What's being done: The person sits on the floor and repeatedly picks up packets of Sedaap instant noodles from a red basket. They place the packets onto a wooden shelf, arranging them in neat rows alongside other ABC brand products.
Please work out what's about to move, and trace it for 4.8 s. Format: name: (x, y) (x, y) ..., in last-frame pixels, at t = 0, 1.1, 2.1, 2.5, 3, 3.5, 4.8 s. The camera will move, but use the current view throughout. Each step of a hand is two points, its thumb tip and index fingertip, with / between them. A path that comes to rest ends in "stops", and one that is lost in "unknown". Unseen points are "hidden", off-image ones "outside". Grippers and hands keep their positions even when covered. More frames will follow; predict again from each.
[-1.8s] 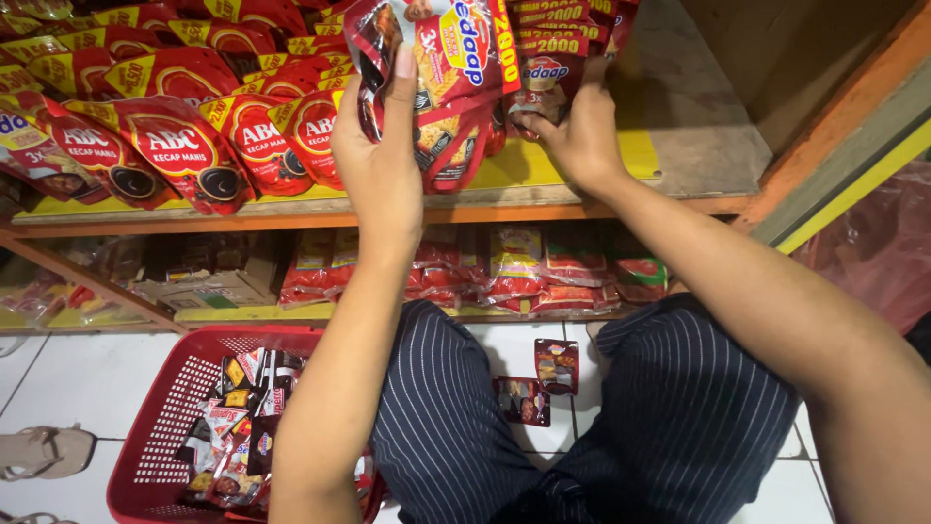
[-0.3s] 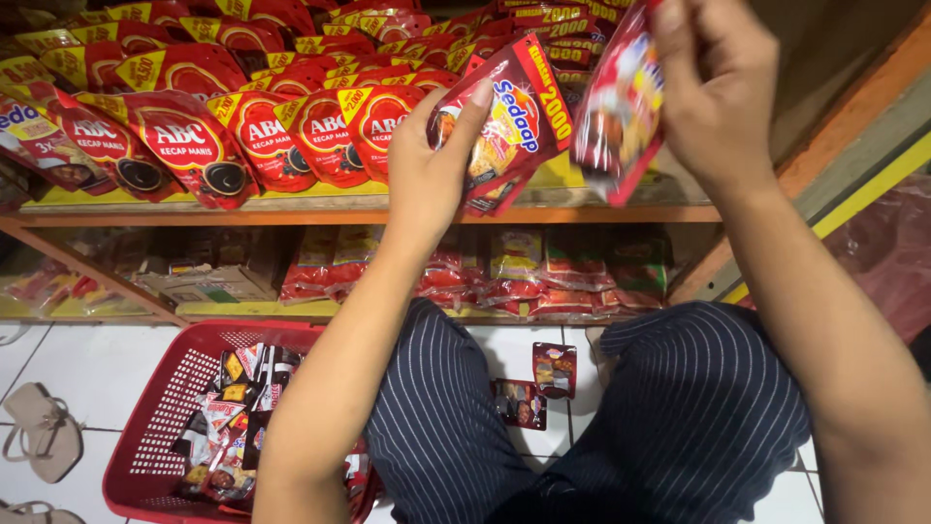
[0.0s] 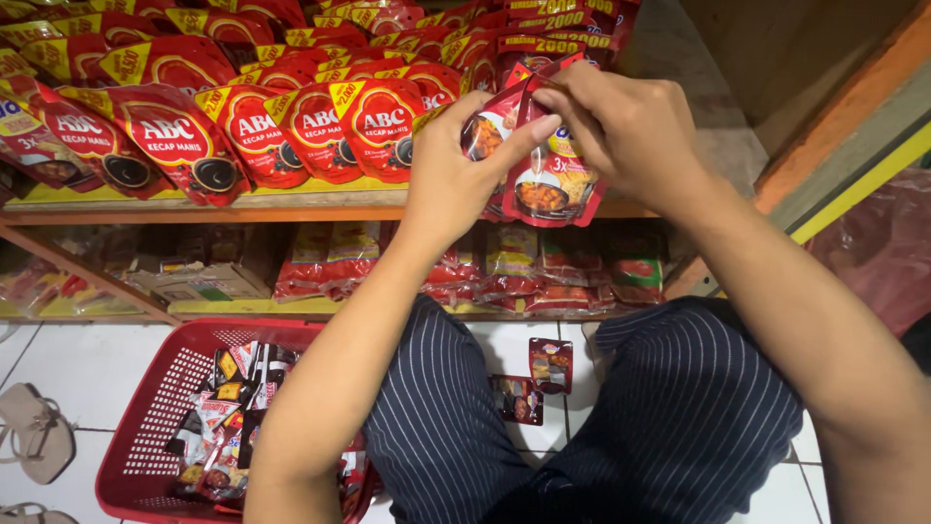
red Sedaap pouch: (553, 167) (549, 113) (536, 99) (542, 84) (546, 93) (544, 74) (544, 74)
red Sedaap pouch: (492, 134) (412, 70) (429, 82) (436, 78) (423, 79) (471, 75) (583, 65)
red Sedaap pouch: (478, 178) (430, 152) (445, 163) (447, 162) (435, 158) (463, 157) (475, 137)
left hand: (541, 124)/(519, 124) (370, 48)/(385, 51) (389, 62)/(403, 59) (397, 60)/(407, 58) (377, 60)/(394, 60) (429, 57)/(435, 65) (502, 116)/(477, 88)
right hand: (546, 103)/(559, 93) (580, 78)/(587, 77) (527, 143)/(529, 99) (530, 131)/(534, 77) (532, 151)/(533, 97) (544, 133)/(541, 68) (635, 19)/(619, 28)

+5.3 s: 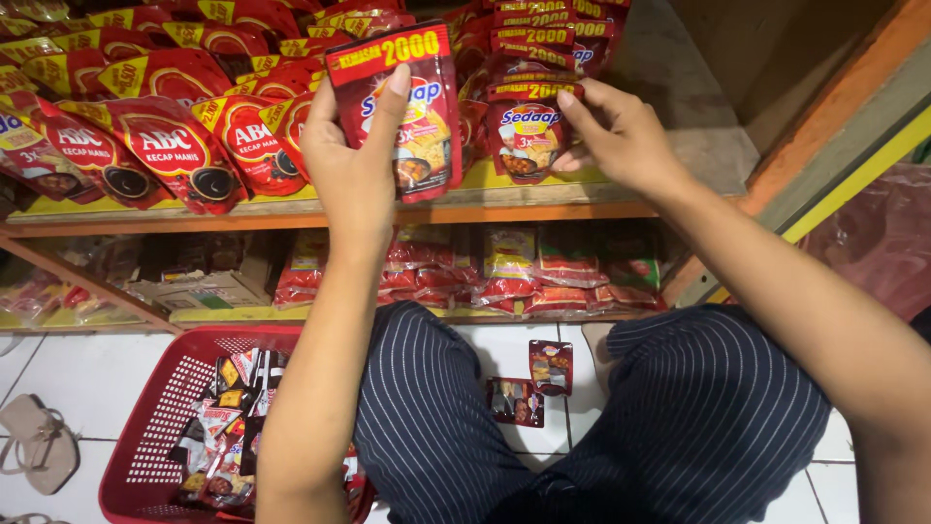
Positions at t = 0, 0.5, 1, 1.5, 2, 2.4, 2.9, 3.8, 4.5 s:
red Sedaap pouch: (531, 134) (519, 169) (519, 169) (519, 169) (519, 169) (525, 138) (507, 136) hidden hidden
red Sedaap pouch: (399, 116) (438, 103) (499, 94) (504, 68) (544, 83) (636, 55) (593, 109) hidden hidden
left hand: (399, 79)/(388, 62) (394, 82)/(417, 72) (534, 139)/(519, 103) (499, 111)/(494, 84) (518, 139)/(507, 83) (497, 120)/(506, 101) (494, 126)/(506, 112) (194, 402)/(196, 386) (349, 426)/(307, 390)
right hand: (564, 100)/(549, 101) (546, 162)/(548, 102) (574, 94)/(561, 92) (575, 105)/(573, 72) (577, 117)/(571, 83) (682, 34)/(679, 27) (623, 81)/(640, 50) (282, 377)/(224, 363) (366, 392)/(314, 372)

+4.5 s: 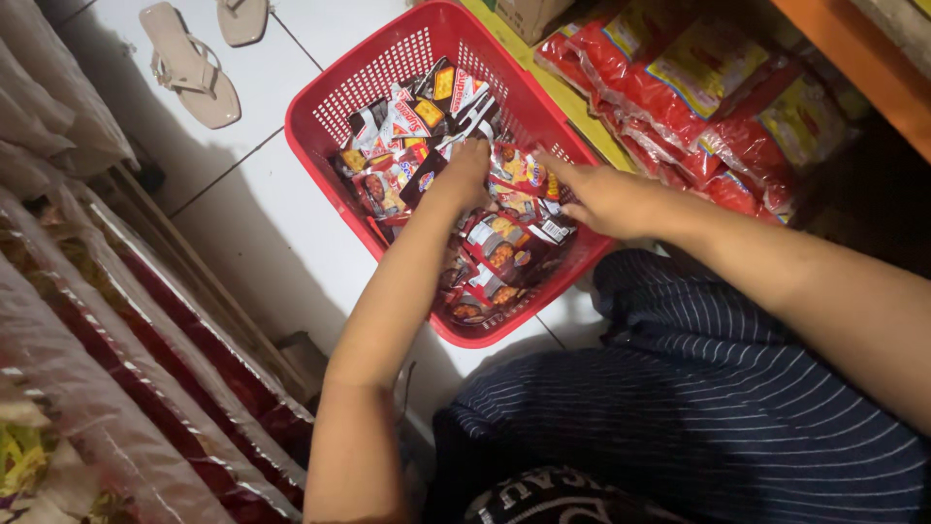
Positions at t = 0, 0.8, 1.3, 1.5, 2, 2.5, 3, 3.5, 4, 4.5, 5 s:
red Sedaap pouch: hidden (544, 176) (564, 172) (570, 181) (550, 213) (538, 214) (545, 165) (539, 216) (548, 211) (543, 227) (561, 199)
bunch of red Sedaap pouches: hidden hidden hidden hidden hidden hidden hidden hidden hidden (465, 149) (506, 171)
left hand: (492, 212)/(486, 150) (502, 200)/(493, 186) (511, 152)/(511, 131) (497, 182)/(505, 143) (512, 183)/(502, 170) (510, 141)/(507, 153) (455, 152)/(431, 148) (523, 183)/(523, 178) (412, 173)/(405, 148) (469, 136)/(460, 127) (522, 166)/(525, 152)
right hand: (565, 214)/(540, 150) (564, 212)/(541, 152) (576, 177)/(579, 164) (583, 182)/(582, 166) (561, 214)/(562, 198) (551, 199)/(537, 186) (580, 158)/(552, 138) (546, 197)/(530, 185) (559, 188)/(537, 166) (551, 208)/(541, 198) (564, 171)/(557, 156)

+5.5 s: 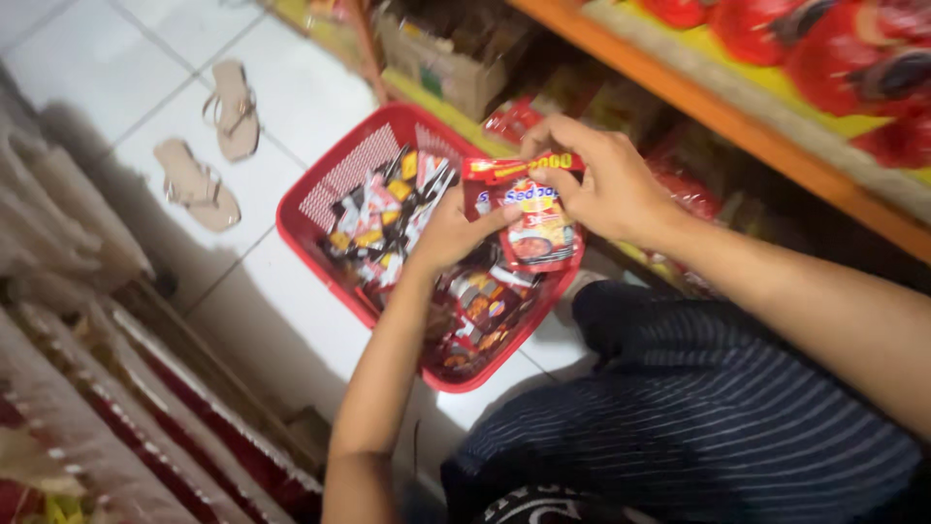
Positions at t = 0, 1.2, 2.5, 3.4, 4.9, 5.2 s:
red Sedaap pouch: (538, 215) outside outside outside outside outside
bunch of red Sedaap pouches: (489, 196) outside outside outside outside outside
left hand: (513, 205)/(515, 181) outside outside outside outside outside
right hand: (543, 172)/(535, 149) outside outside outside outside outside

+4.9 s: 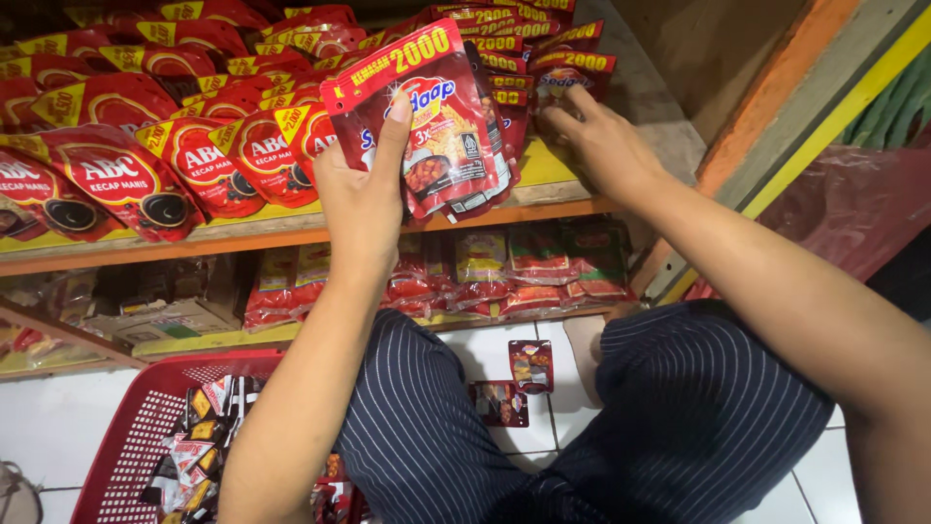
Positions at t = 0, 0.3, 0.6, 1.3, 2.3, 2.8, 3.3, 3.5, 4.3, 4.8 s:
red Sedaap pouch: (492, 186) (496, 190) (523, 157) (543, 125) (530, 147) (592, 91) (568, 112) (568, 109) (567, 77) (577, 40)
red Sedaap pouch: (422, 124) (424, 121) (443, 117) (459, 116) (469, 148) (438, 131) (433, 133) (435, 133) (430, 145) (484, 129)
bunch of red Sedaap pouches: (349, 131) (350, 130) (369, 116) (393, 119) (425, 135) (366, 130) (362, 130) (362, 129) (361, 141) (413, 115)
left hand: (400, 109)/(413, 114) (401, 108)/(415, 107) (424, 103)/(438, 104) (442, 103)/(459, 98) (464, 128)/(474, 128) (417, 116)/(427, 134) (414, 115)/(428, 134) (415, 116)/(428, 135) (411, 125)/(424, 132) (468, 110)/(479, 114)
right hand: (558, 144)/(550, 117) (561, 149)/(537, 114) (587, 109)/(576, 73) (542, 84)/(536, 103) (527, 120)/(558, 65) (641, 45)/(648, 49) (572, 149)/(592, 100) (553, 167)/(554, 138) (556, 144)/(550, 117) (548, 113)/(550, 87)

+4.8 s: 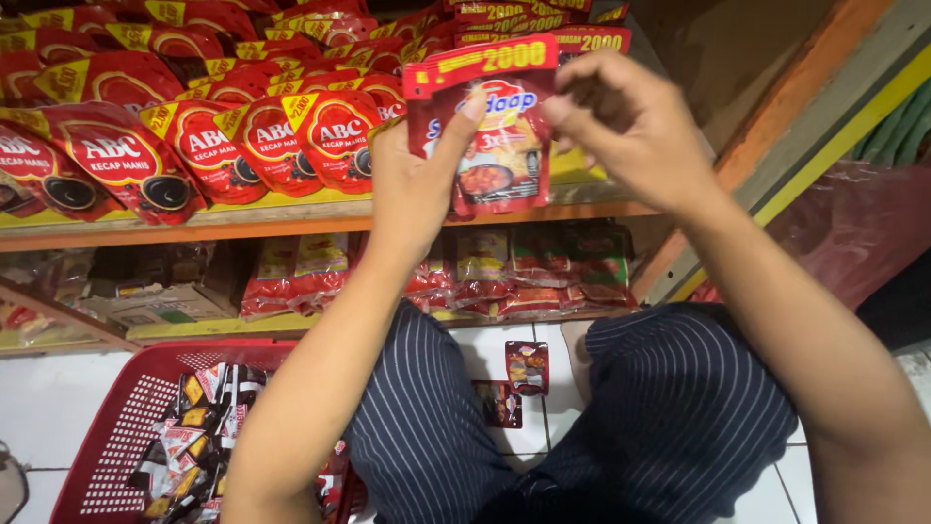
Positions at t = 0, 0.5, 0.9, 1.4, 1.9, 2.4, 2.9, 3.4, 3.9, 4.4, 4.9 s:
red Sedaap pouch: (492, 128) (522, 99) (589, 67) (572, 110) (570, 99) (569, 84) (581, 58) stops
red Sedaap pouch: hidden (514, 199) (472, 161) (471, 165) (485, 166) (474, 171) (504, 176) (517, 141) (589, 94) (570, 116) (562, 114)
bunch of red Sedaap pouches: (422, 114) (442, 146) (405, 150) (405, 147) (421, 154) (411, 159) (443, 157) (438, 146) (401, 139) (411, 148) (412, 147)
left hand: (476, 109)/(486, 113) (450, 95)/(467, 126) (394, 100)/(409, 137) (396, 100)/(404, 149) (414, 107)/(425, 149) (405, 111)/(416, 150) (443, 103)/(459, 132) (432, 100)/(450, 130) (392, 95)/(408, 131) (403, 102)/(417, 134) (403, 99)/(418, 130)
right hand: (554, 113)/(555, 88) (544, 80)/(535, 81) (615, 37)/(615, 41) (597, 95)/(640, 73) (547, 153)/(548, 125) (551, 149)/(549, 119) (528, 143)/(523, 107) (543, 97)/(542, 95) (632, 71)/(627, 80) (581, 138)/(601, 126) (557, 144)/(579, 118)

